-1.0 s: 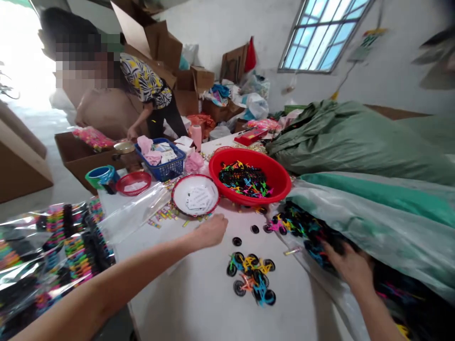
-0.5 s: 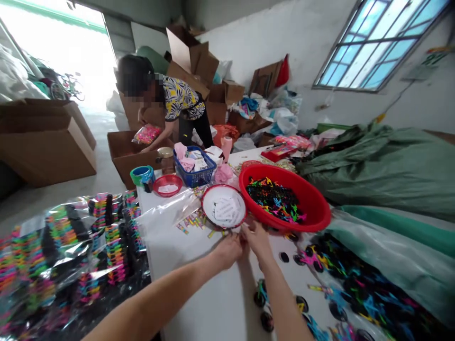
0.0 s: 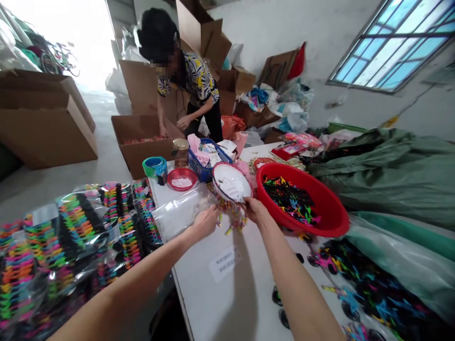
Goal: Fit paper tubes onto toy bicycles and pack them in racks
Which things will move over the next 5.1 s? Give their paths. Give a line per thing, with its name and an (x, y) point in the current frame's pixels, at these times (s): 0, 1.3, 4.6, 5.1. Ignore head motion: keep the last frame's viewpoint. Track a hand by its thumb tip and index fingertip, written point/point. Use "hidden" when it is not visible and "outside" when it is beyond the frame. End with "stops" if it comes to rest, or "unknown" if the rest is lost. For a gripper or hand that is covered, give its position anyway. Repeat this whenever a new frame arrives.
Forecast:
white enamel plate with red rim: (232, 183) (235, 192) stops
bunch of paper tubes: hidden (239, 247) hidden (295, 264)
left hand: (214, 217)/(219, 212) (234, 245)/(242, 239) unknown
right hand: (242, 196)/(243, 198) (265, 259)/(262, 256) unknown

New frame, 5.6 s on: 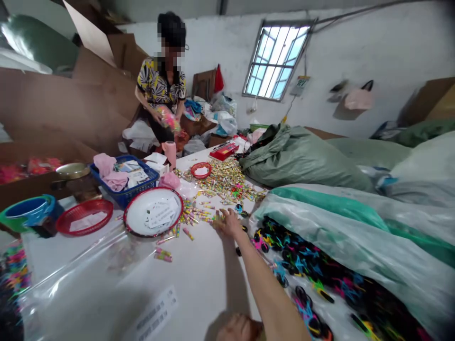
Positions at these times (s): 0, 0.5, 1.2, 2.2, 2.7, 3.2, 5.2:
bunch of paper tubes: (220, 289) (220, 317) outside outside outside outside hidden
pink toy bicycle: hidden hidden (253, 254) outside outside outside hidden
left hand: (247, 330)/(255, 325) (222, 319)/(224, 312) outside outside outside outside unknown
right hand: (217, 220)/(220, 211) outside/(233, 317) (266, 261)/(256, 252) outside outside outside unknown

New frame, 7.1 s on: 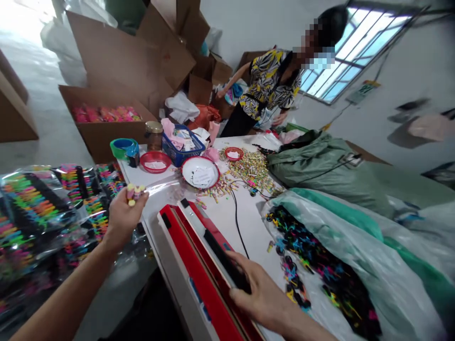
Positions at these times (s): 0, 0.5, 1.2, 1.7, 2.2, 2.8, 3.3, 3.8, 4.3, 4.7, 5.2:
red heat sealer: (206, 270) (212, 241) (220, 234) stops
bunch of paper tubes: (134, 193) (183, 248) (280, 288) (308, 338) outside outside outside (239, 334) (242, 311) (256, 287) (287, 305)
blue toy bicycle: hidden hidden (285, 270) (293, 276) outside outside outside outside outside stops
blue toy bicycle: hidden hidden hidden hidden hidden hidden hidden hidden (293, 252) (294, 244) (319, 339)
left hand: (150, 193)/(144, 193) (182, 245)/(184, 241) (297, 291)/(286, 301) outside unknown
right hand: (234, 292)/(223, 252) (214, 260)/(206, 236) (304, 285)/(304, 273) (299, 287)/(304, 279) outside outside outside outside (268, 244)/(271, 238) (288, 251)/(283, 244) outside/(297, 326)

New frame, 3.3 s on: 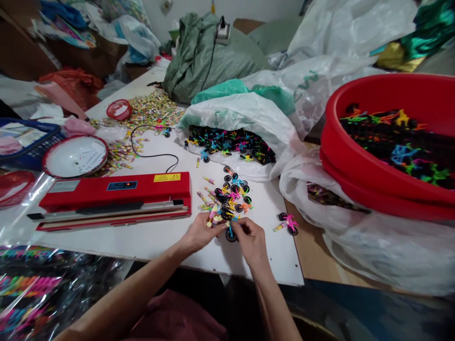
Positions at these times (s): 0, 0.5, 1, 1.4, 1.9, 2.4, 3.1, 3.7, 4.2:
bunch of paper tubes: (215, 219) (163, 234) (168, 220) (170, 199) (192, 189) (189, 203) (209, 212) (199, 194) hidden
blue toy bicycle: (231, 225) (258, 223) (285, 220) stops
blue toy bicycle: hidden hidden (198, 153) (197, 147) (207, 189) (207, 201) (226, 211) (272, 201) (272, 201)
pink toy bicycle: hidden hidden hidden hidden (229, 194) (229, 194) (229, 194) (218, 191) (215, 197)
left hand: (229, 224)/(223, 226) (179, 241)/(177, 234) (171, 217)/(179, 218) (178, 195)/(183, 199) (203, 187)/(198, 190) (201, 204)/(200, 206) (220, 214)/(218, 219) (207, 192)/(207, 199) unknown
right hand: (229, 220)/(229, 226) (248, 200)/(251, 202) (177, 164)/(182, 157) (202, 156)/(198, 154) (212, 195)/(208, 194) (213, 200)/(216, 206) (229, 212)/(233, 220) (225, 198)/(215, 192) (216, 201)/(214, 204)

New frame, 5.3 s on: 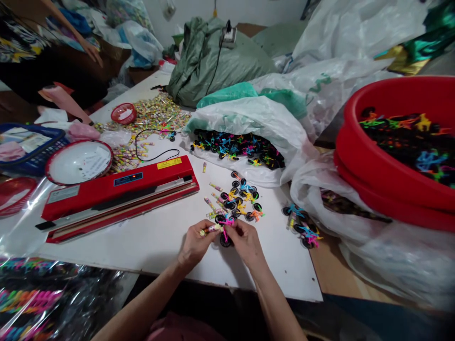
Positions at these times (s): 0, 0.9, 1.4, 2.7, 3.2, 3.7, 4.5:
bunch of paper tubes: (210, 229) (223, 214) (210, 212) (205, 204) (200, 202) (208, 212) (206, 210)
pink toy bicycle: (226, 228) (303, 218) (303, 218) hidden hidden hidden hidden
green toy bicycle: (232, 204) (236, 211) (231, 211) (286, 212) stops
blue toy bicycle: hidden hidden hidden hidden hidden (225, 220) (218, 209)
left hand: (221, 230)/(217, 232) (227, 208)/(229, 213) (222, 210)/(220, 208) (208, 204)/(204, 197) (206, 202)/(205, 202) (216, 217)/(215, 213) (219, 206)/(218, 206)
right hand: (223, 225)/(227, 235) (246, 220)/(234, 215) (231, 217)/(230, 221) (223, 186)/(220, 182) (214, 193)/(216, 193) (245, 198)/(238, 192) (220, 223)/(218, 209)

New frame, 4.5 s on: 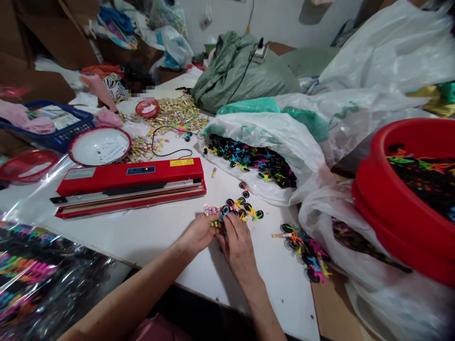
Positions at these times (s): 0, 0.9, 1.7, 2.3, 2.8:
bunch of paper tubes: (212, 215) (210, 232) (219, 235) (223, 226) (215, 229)
blue toy bicycle: (225, 217) (230, 244) (269, 253) (298, 260) (298, 260)
yellow toy bicycle: (242, 213) (242, 213) (242, 213) (241, 227) (237, 228)
left hand: (225, 214)/(224, 214) (225, 242)/(222, 238) (230, 241)/(231, 237) (239, 227)/(231, 229) (224, 233)/(223, 233)
right hand: (224, 231)/(224, 217) (233, 240)/(233, 246) (281, 233)/(281, 228) (251, 232)/(248, 220) (238, 230)/(235, 231)

